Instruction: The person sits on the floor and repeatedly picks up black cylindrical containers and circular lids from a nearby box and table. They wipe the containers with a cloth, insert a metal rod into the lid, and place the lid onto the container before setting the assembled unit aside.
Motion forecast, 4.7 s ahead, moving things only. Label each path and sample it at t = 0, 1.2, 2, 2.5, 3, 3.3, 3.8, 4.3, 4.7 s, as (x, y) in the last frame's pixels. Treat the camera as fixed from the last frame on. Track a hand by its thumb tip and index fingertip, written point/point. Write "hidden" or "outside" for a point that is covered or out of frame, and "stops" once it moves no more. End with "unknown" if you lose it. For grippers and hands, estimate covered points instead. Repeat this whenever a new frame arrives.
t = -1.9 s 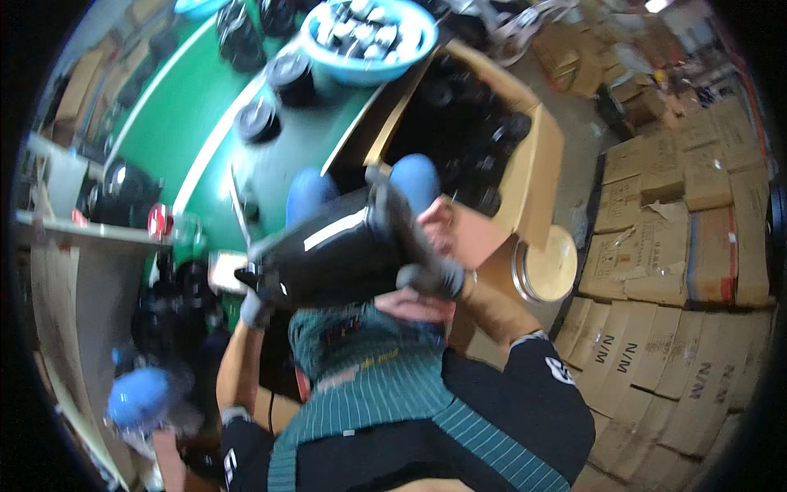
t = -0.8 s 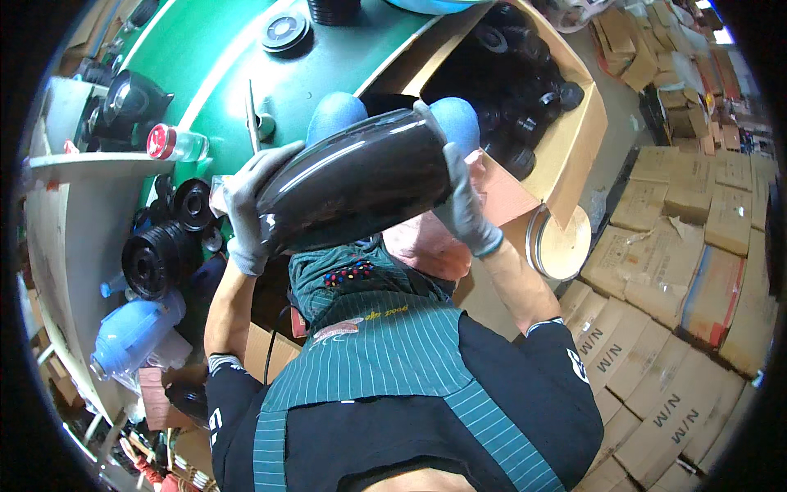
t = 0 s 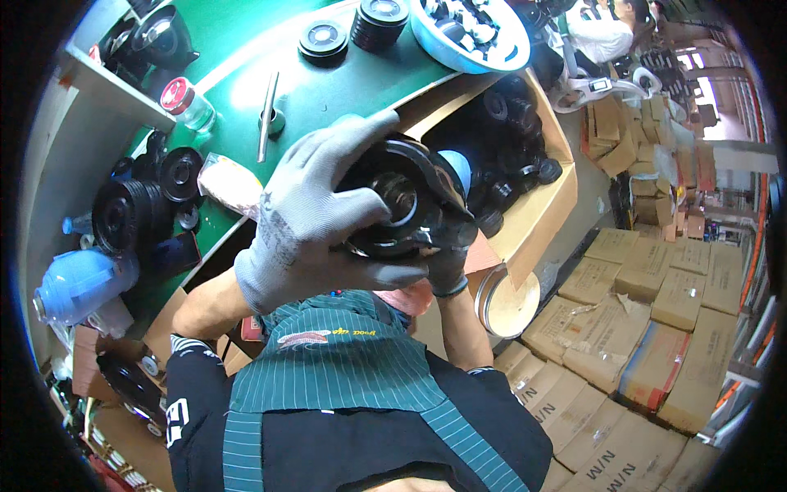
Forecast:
black thermos jug shell: (406, 197) (389, 188) (377, 197) (317, 198) (335, 220) (328, 209) (309, 234) (297, 250) (350, 303)
round black base lid: hidden hidden (466, 195) (386, 188) (424, 218) (421, 210) (329, 315) (335, 259) (355, 101)
left hand: (406, 265)/(376, 214) (337, 196)/(326, 168) (313, 235)/(294, 165) (288, 219)/(306, 190) (254, 258)/(246, 170) (277, 227)/(251, 177) (345, 271)/(373, 264) (298, 215)/(334, 210) (333, 288)/(334, 249)
right hand: (445, 217)/(430, 182) (443, 219)/(452, 180) (485, 217)/(453, 177) (391, 262)/(402, 245) (435, 199)/(417, 169) (403, 211)/(418, 162) (356, 397)/(313, 380) (362, 329)/(322, 222) (359, 138)/(359, 81)

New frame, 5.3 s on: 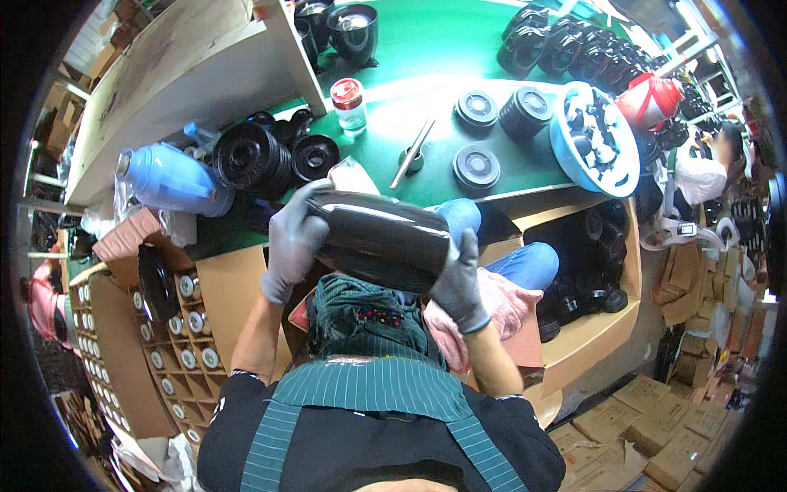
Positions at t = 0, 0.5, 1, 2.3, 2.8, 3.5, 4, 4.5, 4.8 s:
black thermos jug shell: (379, 240) (375, 259) (167, 346) (161, 339) stops
silver glass thermos liner: hidden hidden (401, 256) (205, 401) hidden hidden hidden hidden hidden
black thermos jug shell: (354, 33) (354, 33) (354, 33) (354, 33) (354, 33) (361, 30) (434, 51) (448, 250) (471, 249)
left hand: (330, 226)/(334, 190) (335, 327)/(280, 229) (186, 377)/(183, 352) (193, 414)/(198, 412) (228, 359)/(202, 361) (353, 48)/(354, 31) (389, 68)/(404, 58) (402, 246)/(436, 241) (383, 241)/(403, 199)
right hand: (472, 224)/(423, 211) (420, 284)/(432, 241) (397, 291)/(409, 239) (316, 282)/(304, 289) (340, 280)/(322, 285) (494, 270)/(469, 252) (472, 187)/(495, 142) (447, 296)/(461, 276) (478, 295)/(496, 279)

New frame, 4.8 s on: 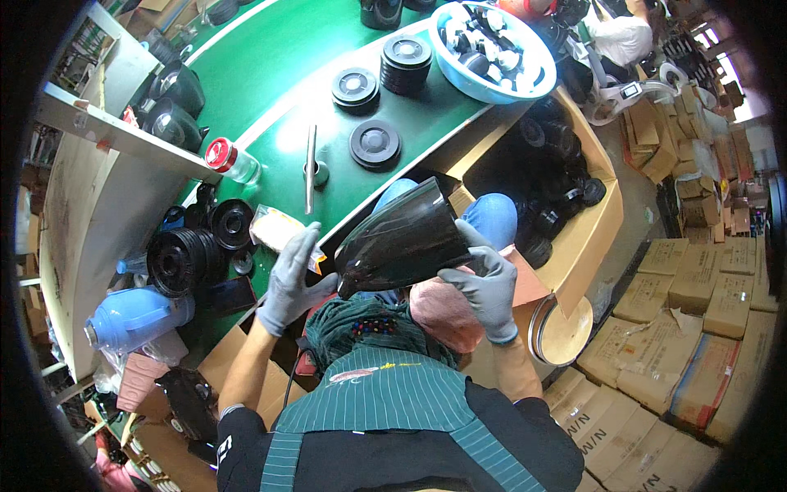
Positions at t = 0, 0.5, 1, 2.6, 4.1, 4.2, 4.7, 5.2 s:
round black base lid: (375, 144) (375, 144) (384, 146) (446, 253) (488, 236) (438, 256) (422, 257) (413, 275)
black thermos jug shell: (403, 240) (345, 271) (341, 252) (371, 248) (442, 264) (414, 283) (393, 309) (393, 309)
metal T-handle socket wrench: (312, 170) (312, 170) (312, 170) (312, 170) (312, 170) (312, 170) (416, 211) (421, 251)
left hand: (325, 270)/(317, 225) (317, 262)/(328, 242) (347, 278)/(342, 249) (327, 252)/(333, 227) (369, 286)/(390, 259) (344, 235)/(346, 209) (386, 230)/(403, 196) (453, 321)/(453, 244)
right hand: (437, 278)/(448, 253) (406, 230)/(390, 207) (375, 172)/(391, 127) (436, 276)/(442, 223) (475, 261)/(474, 222) (430, 276)/(441, 229) (511, 217)/(486, 188) (419, 212)/(415, 187)

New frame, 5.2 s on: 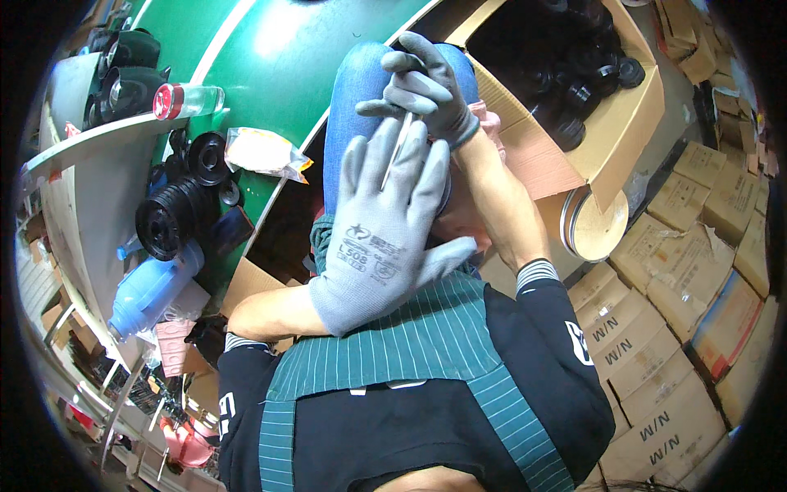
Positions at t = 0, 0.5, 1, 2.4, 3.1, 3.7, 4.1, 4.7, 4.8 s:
round black base lid: (401, 175) (393, 199) hidden (401, 198) (382, 184) (427, 144) (389, 19) outside outside
black thermos jug shell: (399, 208) (399, 208) (399, 208) (399, 208) (399, 208) (407, 183) (417, 118) outside outside
metal T-handle socket wrench: (400, 145) (395, 175) (381, 233) (394, 155) (390, 138) (271, 57) (268, 64) stops
left hand: (454, 236)/(438, 132) (418, 97)/(439, 88) (440, 52)/(454, 39) (385, 168)/(357, 183) (350, 91)/(344, 115) (274, 74)/(245, 69) (369, 187)/(343, 131) outside outside
right hand: (398, 93)/(385, 63) (426, 301)/(447, 289) (338, 211)/(309, 216) (440, 71)/(452, 112) (439, 189)/(431, 140) (423, 211)/(451, 128) (508, 111)/(470, 93) (538, 98)/(483, 71) (533, 98)/(474, 75)

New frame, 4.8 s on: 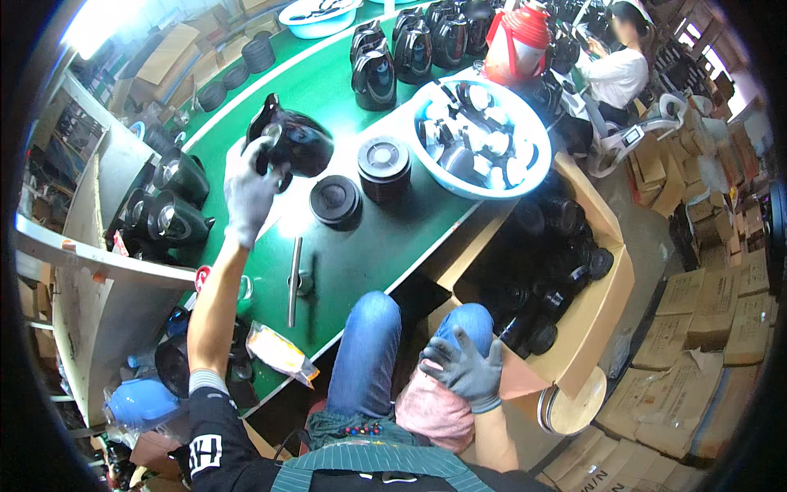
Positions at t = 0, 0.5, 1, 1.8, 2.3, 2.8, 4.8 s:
black thermos jug shell: (293, 141) (335, 103) (335, 103) (335, 103) (335, 103) (335, 103) hidden
black thermos jug shell: (182, 177) (182, 177) (177, 173) (319, 371) (307, 383) (302, 370) (342, 426)
round black base lid: (333, 198) (333, 198) (333, 198) (333, 198) (333, 198) (340, 193) (423, 373)
left hand: (282, 169)/(266, 142) (322, 122)/(304, 91) (186, 166)/(187, 163) (326, 415)/(338, 406) (310, 379)/(314, 357) (296, 375)/(297, 356) (294, 396)/(301, 383)
right hand: (501, 341)/(456, 328) (479, 342)/(431, 329) (474, 338)/(429, 326) (365, 401)/(361, 390) (350, 441)/(346, 425) (327, 214)/(345, 182) (443, 364)/(399, 359)

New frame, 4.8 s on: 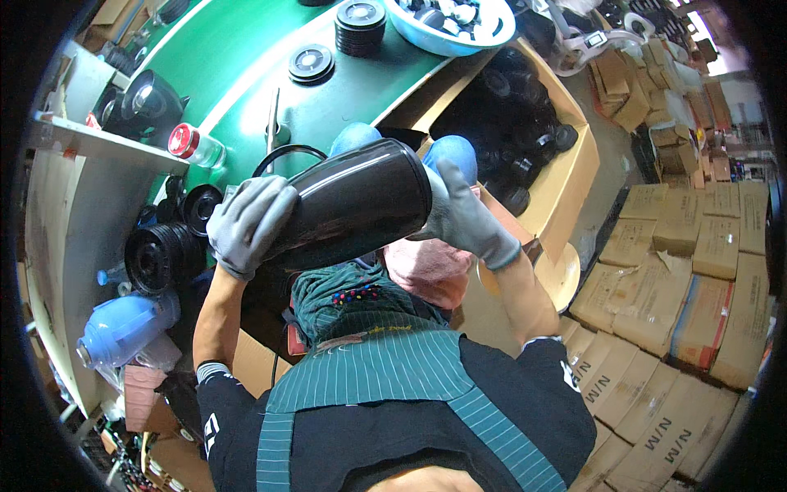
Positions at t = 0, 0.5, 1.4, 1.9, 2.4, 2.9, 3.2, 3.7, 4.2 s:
black thermos jug shell: (348, 205) (349, 225) (342, 225) (334, 217) (393, 208) (400, 228) (400, 228) hidden hidden
round black base lid: (417, 182) (408, 208) (433, 211) (422, 196) (428, 167) (388, 207) (388, 207) (379, 236) (379, 239)
metal T-handle socket wrench: (274, 129) (274, 129) (274, 129) (274, 129) (274, 129) (356, 133) (393, 198) (382, 216) (377, 222)
left hand: (282, 219)/(291, 189) (302, 218)/(311, 206) (302, 224)/(311, 195) (303, 222)/(306, 193) (331, 230)/(346, 196) (335, 162)/(342, 131) (400, 229)/(399, 165) (502, 274)/(485, 206) (333, 178)/(348, 162)
right hand: (436, 169)/(388, 173) (412, 258)/(397, 167) (427, 186)/(403, 182) (437, 222)/(425, 151) (433, 199)/(417, 159) (459, 159)/(428, 135) (441, 141)/(415, 137) (324, 142)/(301, 176) (444, 200)/(450, 230)

